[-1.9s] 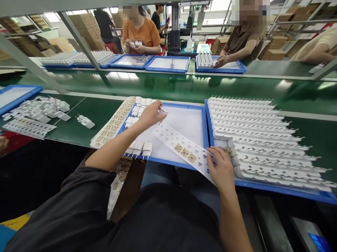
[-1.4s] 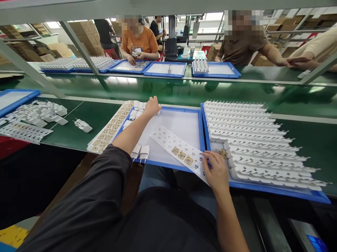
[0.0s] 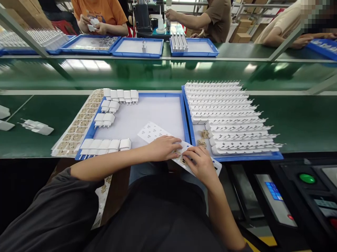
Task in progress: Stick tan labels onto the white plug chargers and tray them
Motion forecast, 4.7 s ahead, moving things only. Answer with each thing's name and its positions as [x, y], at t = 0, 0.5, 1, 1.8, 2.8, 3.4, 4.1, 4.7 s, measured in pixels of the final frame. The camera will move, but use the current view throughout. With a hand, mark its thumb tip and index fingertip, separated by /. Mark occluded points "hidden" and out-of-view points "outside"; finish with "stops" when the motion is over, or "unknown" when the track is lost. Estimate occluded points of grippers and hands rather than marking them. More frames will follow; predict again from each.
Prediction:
white plug charger: hidden hidden [204, 113] [184, 151] [181, 152] [180, 152] [180, 150] [182, 148]
nearly empty label backing strip: [180, 148] [176, 141] [176, 137] stops
tan label: [184, 160] [187, 155] [189, 155] [181, 165] [183, 154] [180, 154] [180, 152] [183, 153]
left hand: [179, 157]/[181, 149] [180, 136]/[182, 130] [197, 123]/[201, 117] [179, 159]/[180, 146] [179, 160]/[180, 147] [179, 159]/[180, 147] [177, 157]/[177, 148] [179, 158]/[177, 153]
right hand: [184, 155]/[182, 154] [195, 154]/[192, 155] [194, 153]/[192, 154] [188, 160]/[188, 160] [189, 150]/[189, 150] [185, 151]/[187, 150] [189, 148]/[191, 145] [178, 152]/[180, 148]

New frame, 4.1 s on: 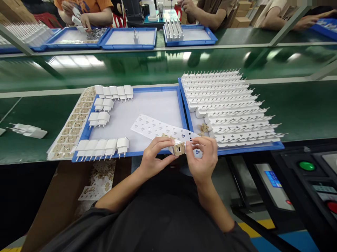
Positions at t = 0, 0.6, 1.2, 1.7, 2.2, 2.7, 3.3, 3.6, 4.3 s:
white plug charger: [178, 148] [179, 146] [178, 148] [179, 149] [166, 143] [135, 108] [135, 92] stops
nearly empty label backing strip: [169, 133] [169, 133] [169, 133] [169, 133] [169, 133] [160, 137] [163, 136] [164, 137] [184, 145]
tan label: [179, 149] [182, 150] [180, 153] [179, 153] [206, 127] hidden hidden hidden hidden
left hand: [177, 154]/[175, 144] [178, 154]/[176, 150] [179, 155]/[177, 153] [178, 158]/[176, 150] [165, 150]/[163, 139] [142, 112]/[136, 106] [138, 86]/[132, 85] [138, 86]/[130, 82] [180, 150]/[181, 140]
right hand: [188, 144]/[191, 141] [177, 149]/[178, 144] [182, 148]/[179, 146] [184, 147]/[182, 146] [210, 131]/[206, 125] [196, 138]/[191, 135] [193, 139]/[188, 136] [193, 139]/[187, 137] [192, 150]/[187, 146]

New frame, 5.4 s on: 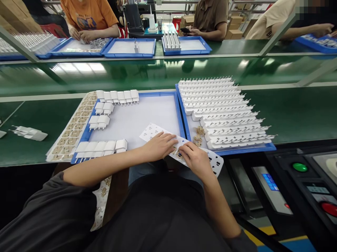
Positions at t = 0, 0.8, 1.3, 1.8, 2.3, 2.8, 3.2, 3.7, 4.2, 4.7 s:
white plug charger: hidden hidden [201, 138] [177, 150] [174, 152] [174, 152] [173, 153] [174, 152] [174, 149] [173, 149]
tan label: [179, 153] [187, 176] [194, 162] [178, 164] [179, 153] [178, 153] [176, 154] [175, 154] [177, 152] [175, 155]
left hand: [175, 149]/[177, 143] [218, 151]/[221, 139] [195, 146]/[193, 131] [176, 160]/[173, 148] [175, 160]/[175, 146] [175, 160]/[176, 146] [175, 161]/[176, 148] [173, 160]/[172, 148] [177, 157]/[175, 150] [176, 157]/[174, 153]
right hand: [181, 149]/[178, 151] [193, 174]/[191, 175] [198, 162]/[196, 162] [182, 162]/[182, 162] [185, 149]/[185, 149] [184, 149]/[184, 149] [181, 150]/[183, 150] [184, 146]/[185, 145] [175, 152]/[176, 147] [178, 149]/[176, 147]

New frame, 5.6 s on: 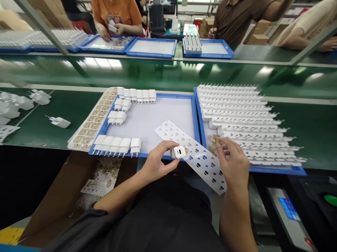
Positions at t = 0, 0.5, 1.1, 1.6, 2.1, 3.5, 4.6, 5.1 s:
white plug charger: [179, 152] [135, 106] [133, 102] [135, 106] stops
white plug charger: hidden hidden hidden hidden hidden hidden [199, 148] [193, 155]
nearly empty label backing strip: [192, 153] [192, 153] [192, 155] [193, 154] [201, 153] [196, 154] [193, 144] [193, 144]
tan label: hidden [187, 151] [187, 151] [187, 151] [187, 151] hidden [215, 159] [193, 175]
left hand: [176, 158]/[180, 146] [138, 110]/[136, 98] [136, 108]/[134, 98] [169, 126]/[170, 119] [190, 156]/[196, 137] [180, 149]/[186, 137] [199, 157]/[195, 136] [191, 164]/[195, 147]
right hand: [218, 146]/[218, 141] [213, 147]/[212, 141] [207, 152]/[208, 147] [213, 154]/[209, 149] [221, 153]/[216, 148] [218, 170]/[216, 170] [223, 160]/[219, 158] [200, 168]/[198, 169]

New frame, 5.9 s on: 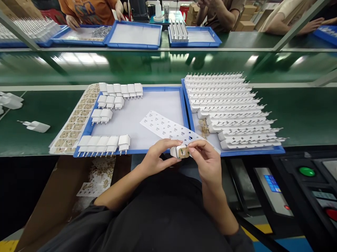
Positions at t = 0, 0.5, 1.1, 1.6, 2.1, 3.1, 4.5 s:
white plug charger: [178, 152] [178, 152] [177, 152] [176, 150] [176, 152] [165, 144] hidden
tan label: [183, 153] [182, 152] [179, 153] [177, 155] [177, 157] [209, 130] hidden
left hand: [180, 159]/[182, 144] [179, 159]/[181, 145] [178, 159]/[180, 147] [179, 156]/[180, 152] [177, 156]/[178, 153] [166, 150]/[165, 138] [149, 114]/[145, 106]
right hand: [191, 147]/[189, 147] [188, 148]/[187, 148] [187, 146]/[188, 144] [180, 150]/[181, 148] [181, 150]/[181, 150] [210, 130]/[206, 125] [195, 139]/[194, 132]

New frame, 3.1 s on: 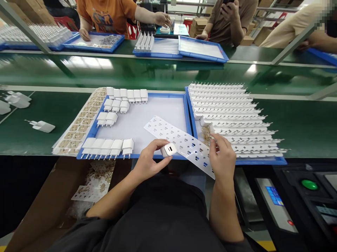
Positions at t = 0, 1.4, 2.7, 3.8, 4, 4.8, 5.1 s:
white plug charger: [168, 150] hidden [130, 106] stops
nearly empty label backing strip: [182, 143] [177, 135] [86, 191] [85, 200] stops
full sheet of tan labels: [81, 122] [81, 122] [81, 122] [48, 112] [92, 112] [166, 131] [169, 128]
left hand: [169, 156]/[169, 144] [153, 119]/[149, 111] [66, 176]/[65, 176] [20, 123]/[36, 118] [52, 139]/[69, 125] [164, 152]/[161, 144] [171, 147]/[168, 136]
right hand: [213, 138]/[209, 133] [198, 146]/[197, 139] [178, 158]/[174, 153] unknown

